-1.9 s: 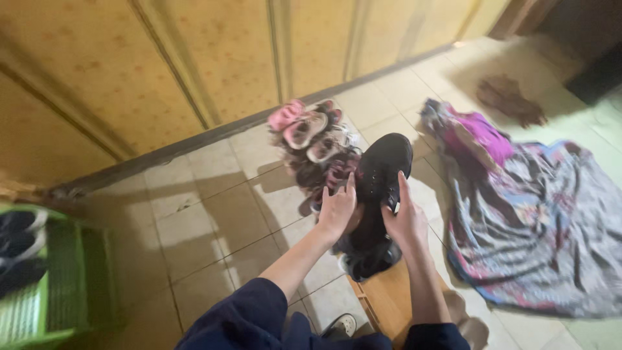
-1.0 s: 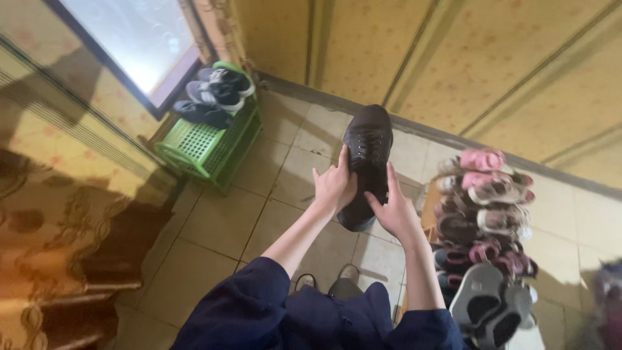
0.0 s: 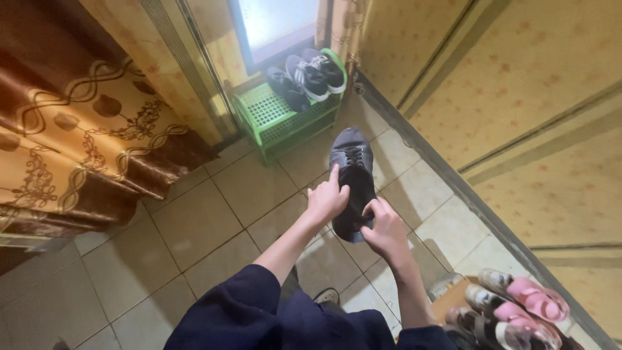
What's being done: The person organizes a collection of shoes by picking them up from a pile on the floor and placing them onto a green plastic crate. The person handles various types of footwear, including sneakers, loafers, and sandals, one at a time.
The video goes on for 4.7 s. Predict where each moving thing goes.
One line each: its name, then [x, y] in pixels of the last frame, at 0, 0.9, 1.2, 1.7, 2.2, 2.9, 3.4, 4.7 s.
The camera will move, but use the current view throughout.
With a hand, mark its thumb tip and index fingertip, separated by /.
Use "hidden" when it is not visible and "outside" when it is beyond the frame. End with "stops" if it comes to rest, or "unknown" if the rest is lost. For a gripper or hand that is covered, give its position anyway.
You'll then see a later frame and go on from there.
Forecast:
black lace-up sneaker: [352, 183] [306, 120] [307, 112] [305, 89] [288, 82] [266, 75] [264, 72] [268, 82]
left hand: [345, 188]/[333, 164] [312, 152]/[308, 131] [314, 141]/[309, 122] [315, 109]/[305, 94] [300, 97]/[287, 86] [277, 88]/[268, 79] [278, 85]/[270, 79] [283, 101]/[281, 93]
right hand: [363, 226]/[366, 214] [309, 145]/[316, 133] [312, 133]/[315, 118] [321, 89]/[321, 72] [304, 77]/[303, 66] [285, 64]/[284, 57] [293, 74]/[293, 69] [287, 76]/[285, 63]

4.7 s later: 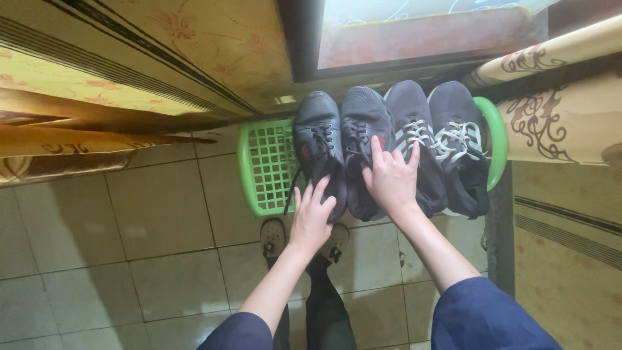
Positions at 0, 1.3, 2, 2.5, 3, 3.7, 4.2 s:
black lace-up sneaker: [320, 154] [327, 171] stops

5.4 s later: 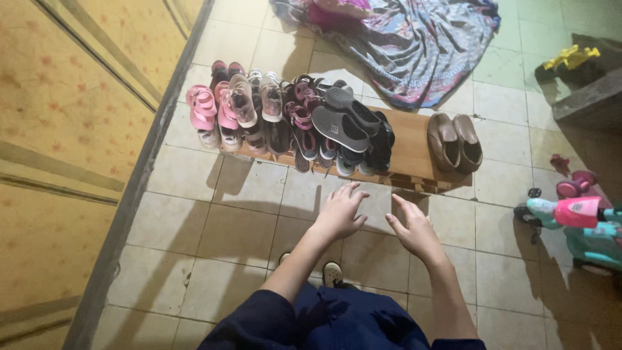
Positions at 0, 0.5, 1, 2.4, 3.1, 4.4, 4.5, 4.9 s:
brown slip-on loafer: [466, 143] [466, 143] [466, 143] [466, 143] [466, 143] [466, 145] [465, 146] [494, 126]
left hand: [364, 219]/[365, 194] [358, 217]/[366, 188] [386, 198]/[390, 172] [458, 157]/[461, 139] [464, 130]/[471, 113] [479, 134]/[481, 116] [477, 137]/[479, 120] [494, 136]/[491, 117]
right hand: [388, 216]/[395, 194] [382, 205]/[390, 188] [416, 186]/[421, 169] [494, 153]/[498, 144] [508, 127]/[513, 118] [476, 159]/[482, 149] [479, 159]/[481, 149] [500, 143]/[501, 135]

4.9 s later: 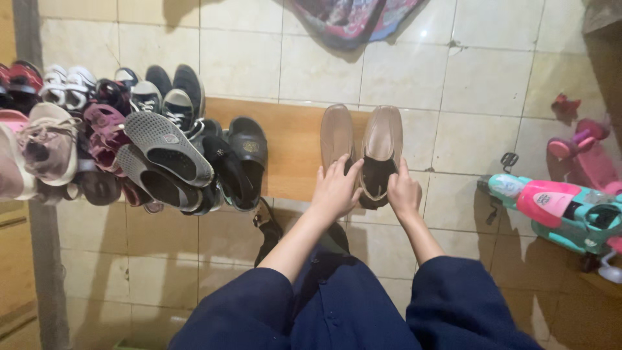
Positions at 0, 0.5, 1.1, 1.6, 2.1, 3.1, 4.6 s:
brown slip-on loafer: [381, 156] [354, 106] [173, 115] [136, 160] outside outside outside
left hand: [360, 192]/[360, 159] [340, 152]/[304, 103] [190, 172]/[126, 123] [127, 254]/[58, 222] outside outside outside
right hand: [395, 174]/[404, 156] [382, 134]/[385, 98] [212, 181]/[161, 147] [195, 195]/[171, 141] [81, 325]/[53, 279] outside outside

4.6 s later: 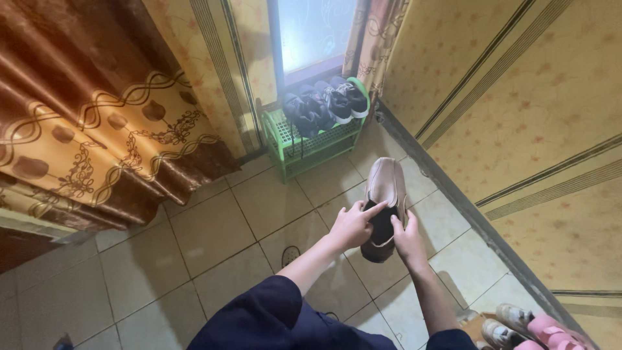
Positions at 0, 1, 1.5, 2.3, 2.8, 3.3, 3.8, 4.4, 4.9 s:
brown slip-on loafer: [383, 207] [374, 138] [391, 117] [378, 87] [366, 69] [361, 72] [358, 61] [352, 69] [351, 77]
left hand: [368, 225]/[385, 201] [366, 167]/[363, 152] [395, 136]/[385, 126] [396, 101]/[381, 99] [378, 80]/[369, 76] [372, 83]/[364, 77] [373, 64]/[367, 58] [358, 66]/[352, 63] [355, 69]/[350, 67]
right hand: [395, 218]/[408, 212] [381, 147]/[393, 146] [401, 121]/[409, 122] [399, 99]/[392, 84] [372, 88]/[380, 65] [368, 88]/[375, 70] [369, 74]/[374, 59] [359, 77]/[363, 64] [368, 88]/[363, 80]

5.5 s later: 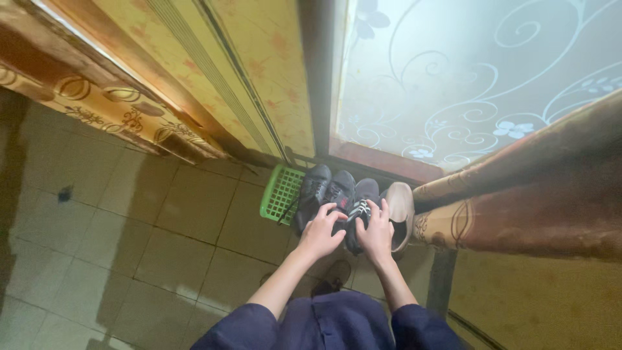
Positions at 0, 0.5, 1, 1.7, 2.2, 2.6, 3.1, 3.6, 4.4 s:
left hand: [344, 234]/[344, 218] [253, 230]/[248, 211] outside/[71, 334] outside outside outside outside outside outside
right hand: [358, 219]/[371, 200] [261, 216]/[265, 196] [70, 347]/[58, 323] outside outside outside outside outside outside

